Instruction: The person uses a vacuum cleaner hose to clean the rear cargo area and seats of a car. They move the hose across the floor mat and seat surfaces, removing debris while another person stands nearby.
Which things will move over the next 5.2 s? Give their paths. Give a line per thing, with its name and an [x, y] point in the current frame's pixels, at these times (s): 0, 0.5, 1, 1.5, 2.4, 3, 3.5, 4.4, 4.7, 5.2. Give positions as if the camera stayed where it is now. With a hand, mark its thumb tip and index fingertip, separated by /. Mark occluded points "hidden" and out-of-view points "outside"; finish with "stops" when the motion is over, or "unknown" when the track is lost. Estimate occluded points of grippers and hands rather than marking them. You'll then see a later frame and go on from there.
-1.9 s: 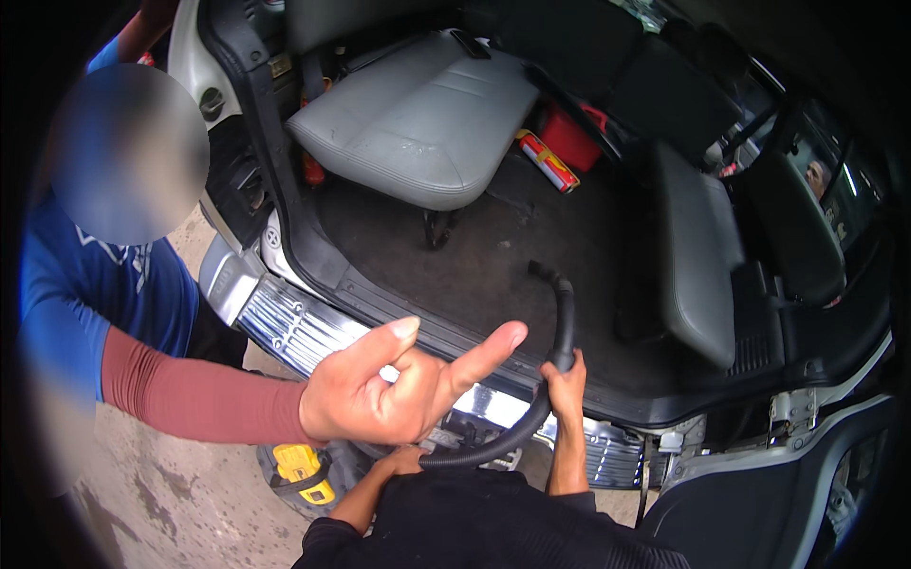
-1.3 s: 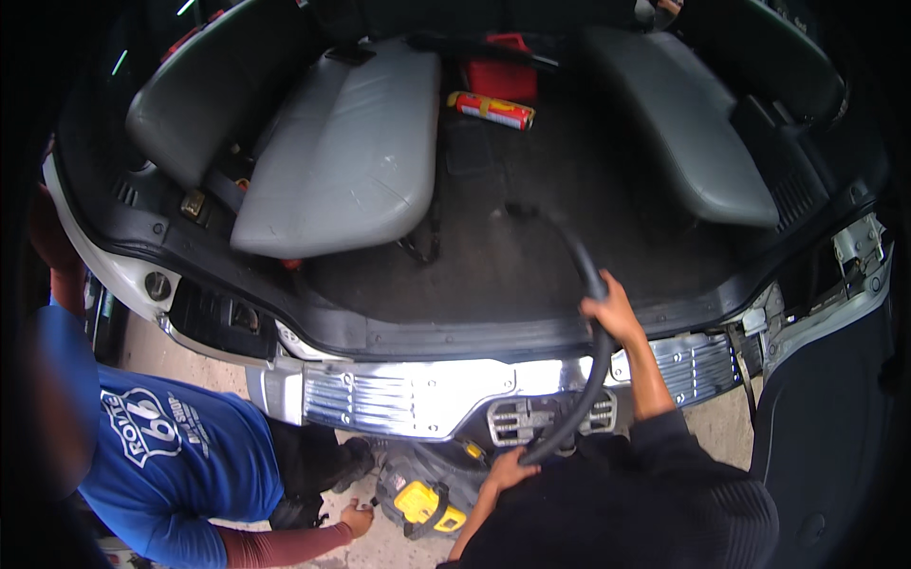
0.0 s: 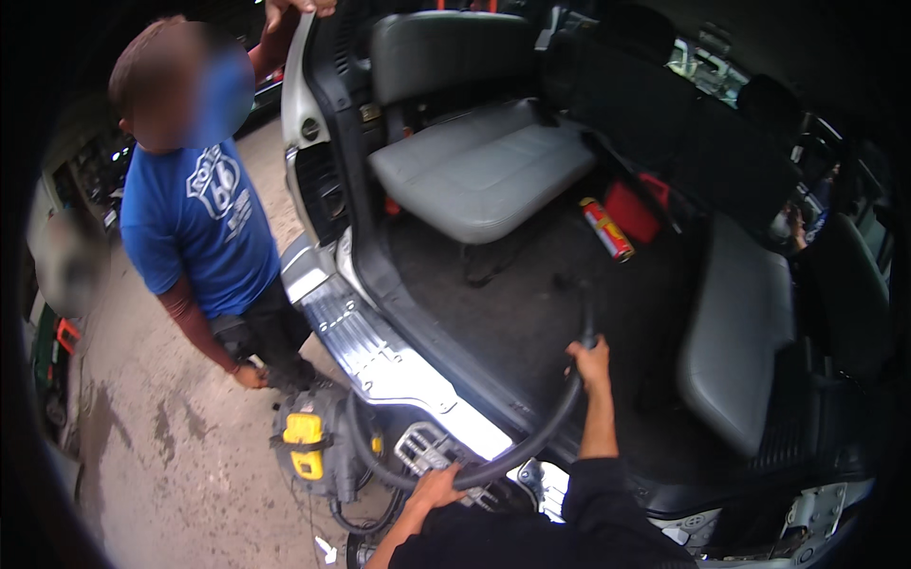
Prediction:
black vacuum hose with nozzle: [542, 437] [541, 420] [539, 425] [533, 462] [539, 423] [532, 432] [528, 458] [500, 425] [497, 417] [499, 389]
left hand: [463, 495]/[459, 473] [469, 488]/[457, 467] [467, 494]/[457, 473] [458, 516]/[450, 497] [467, 482]/[460, 462] [457, 496]/[450, 478] [438, 514]/[436, 494] [425, 483]/[420, 465] [423, 484]/[418, 466] [442, 466]/[434, 443]
right hand: [571, 351]/[587, 339] [569, 337]/[586, 323] [566, 341]/[582, 324] [555, 378]/[571, 361] [568, 336]/[580, 324] [553, 355]/[567, 340] [543, 388]/[565, 367] [519, 355]/[534, 341] [508, 350]/[528, 336] [517, 294]/[537, 285]

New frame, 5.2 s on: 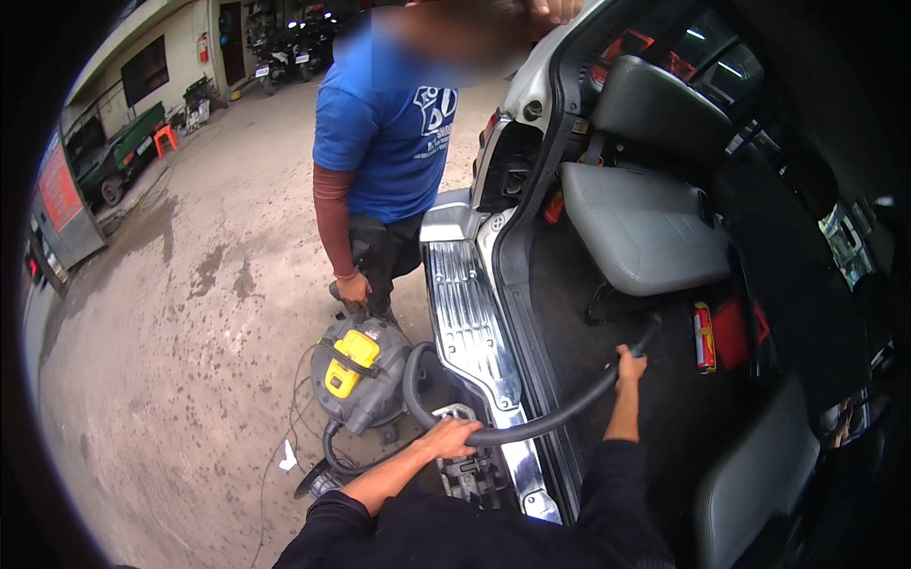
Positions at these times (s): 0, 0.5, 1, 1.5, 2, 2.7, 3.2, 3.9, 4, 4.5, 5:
black vacuum hose with nozzle: [558, 417] [537, 468] [560, 447] [565, 467] [586, 461] [541, 486] [566, 506] [524, 538] [484, 517] [450, 537] [453, 512]
left hand: [471, 452]/[476, 430] [444, 480]/[451, 462] [463, 468]/[469, 449] [458, 483]/[467, 464] [519, 492]/[525, 474] [467, 503]/[472, 487] [470, 504]/[482, 493] [435, 516]/[448, 509] [421, 507]/[434, 504] [399, 490]/[417, 495] [399, 479]/[418, 481]
right hand: [616, 349]/[634, 351] [581, 411]/[601, 402] [612, 386]/[621, 384] [610, 412]/[621, 409] [636, 369]/[650, 360] [598, 407]/[616, 384] [616, 436]/[640, 422] [599, 481]/[631, 470] [580, 472]/[614, 459] [550, 525]/[583, 528] [554, 490]/[591, 487]

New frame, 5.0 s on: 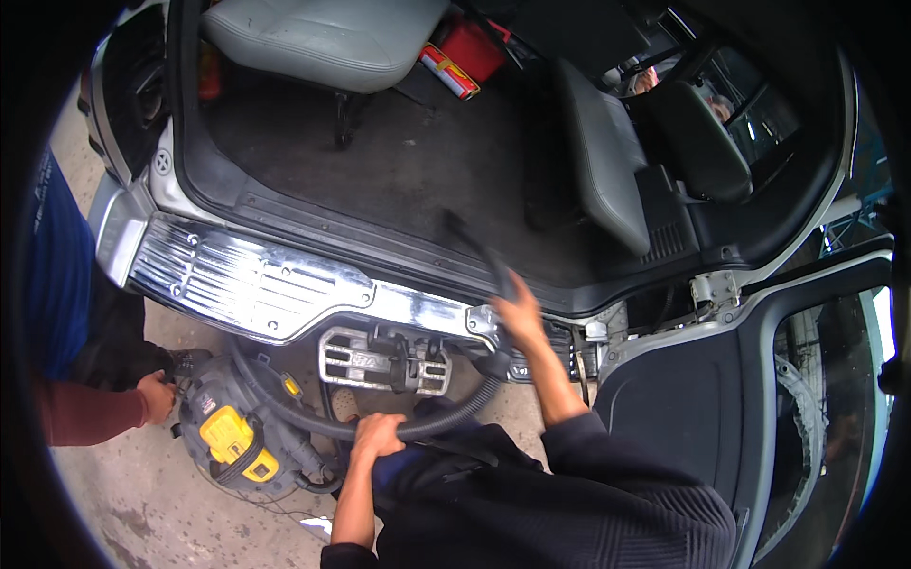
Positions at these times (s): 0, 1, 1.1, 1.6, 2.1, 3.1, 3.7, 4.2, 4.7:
black vacuum hose with nozzle: [464, 408] [404, 446] [378, 462] [477, 409] [475, 425] [494, 406] [425, 430] [456, 394] [449, 383]
left hand: [401, 444]/[404, 425] [366, 483]/[362, 457] [346, 492]/[341, 467] [403, 445]/[405, 422] [391, 445]/[400, 423] [422, 434]/[429, 414] [380, 457]/[381, 438] [377, 433]/[379, 414] [390, 433]/[385, 414]
right hand: [493, 308]/[509, 274] [418, 344]/[437, 297] [365, 362]/[372, 304] [534, 327]/[565, 313] [530, 342]/[551, 319] [540, 321]/[557, 300] [440, 321]/[449, 272] [495, 313]/[506, 280] [470, 304]/[474, 265]

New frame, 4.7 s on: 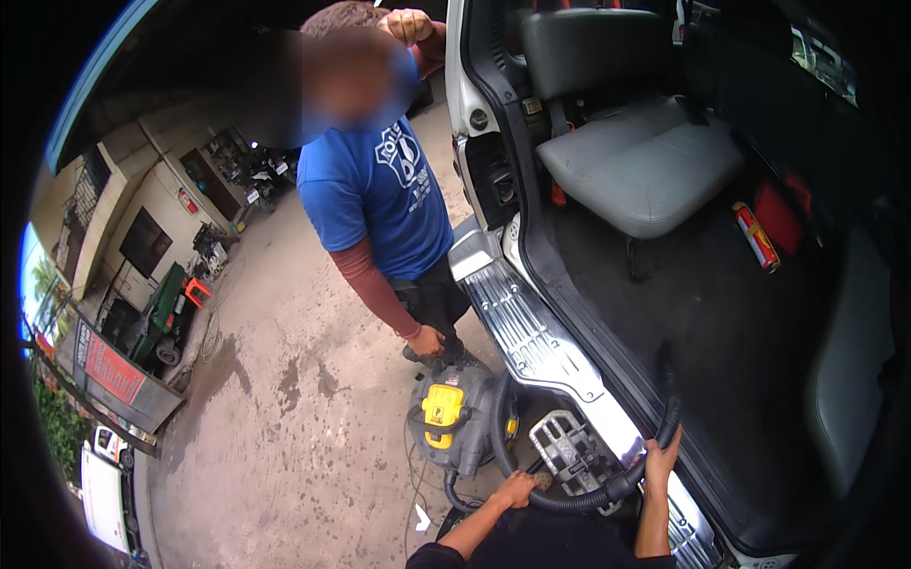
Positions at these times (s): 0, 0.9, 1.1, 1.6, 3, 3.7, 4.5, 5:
black vacuum hose with nozzle: [591, 499] [571, 387] [500, 352] [460, 279] [466, 181] [441, 168] [448, 190] [392, 260]
left hand: [525, 498]/[538, 486] [570, 404]/[560, 385] [505, 370]/[490, 354] [470, 284]/[448, 277] [480, 176]/[454, 172] [458, 171]/[432, 162] [462, 193]/[437, 182] [423, 277]/[408, 267]
right hand: [649, 445]/[681, 420] [703, 444]/[711, 434] [722, 481]/[734, 475] [720, 478]/[725, 479] stops

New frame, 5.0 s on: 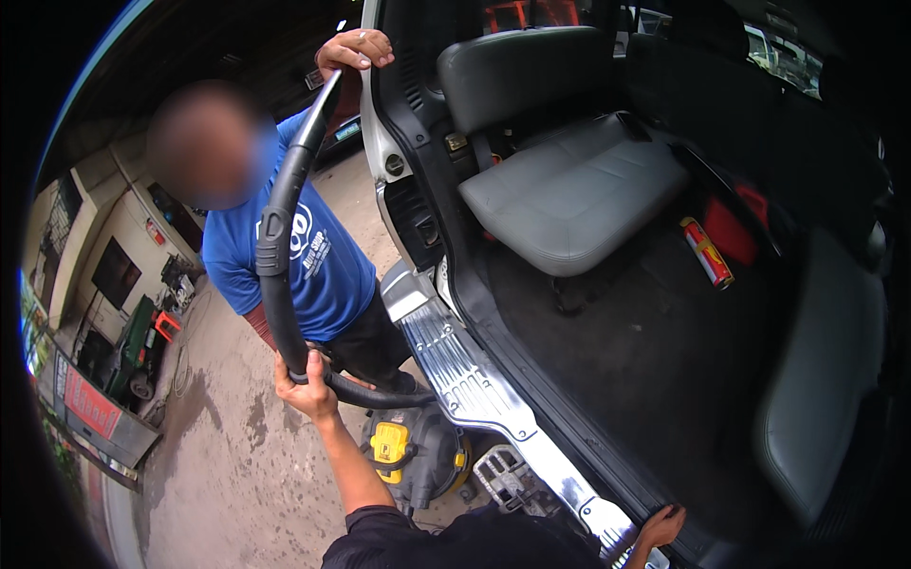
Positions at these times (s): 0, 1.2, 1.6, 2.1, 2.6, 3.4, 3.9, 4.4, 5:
black vacuum hose with nozzle: [286, 334] [263, 316] [266, 325] [303, 405] [361, 468] [445, 434] [515, 446] [475, 364] [497, 356]
left hand: [314, 349]/[302, 339] [286, 322]/[281, 319] [292, 333]/[286, 328] [320, 408]/[310, 406] [373, 472]/[353, 467] [457, 452]/[440, 444] [508, 465]/[501, 444] [478, 358]/[479, 366] [499, 363]/[494, 361]

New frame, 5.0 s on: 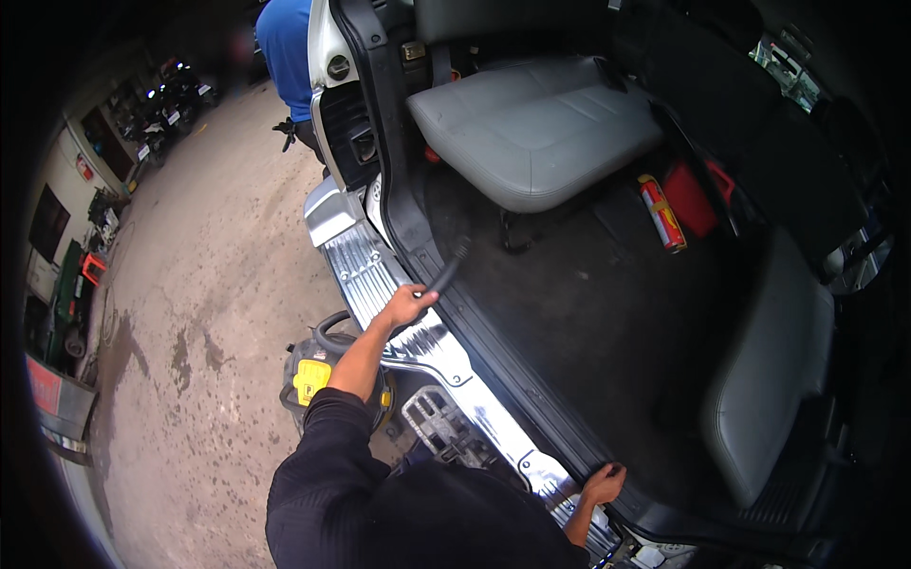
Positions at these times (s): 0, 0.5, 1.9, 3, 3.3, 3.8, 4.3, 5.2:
black vacuum hose with nozzle: [431, 290] [417, 255] [437, 395] [469, 440] [504, 438] [545, 491] [501, 487] [461, 464]
left hand: [434, 299]/[426, 296] [437, 266]/[424, 265] [421, 408]/[417, 399] [462, 457]/[451, 440] [513, 424]/[499, 408] [438, 481]/[444, 464] [414, 493]/[422, 481] [381, 465]/[390, 453]
right hand: [611, 464]/[614, 466] [612, 466]/[615, 468] [610, 462]/[615, 463] [563, 436]/[569, 421] [507, 404]/[540, 369] [589, 400]/[613, 363] [490, 388]/[500, 340] [472, 372]/[500, 331]

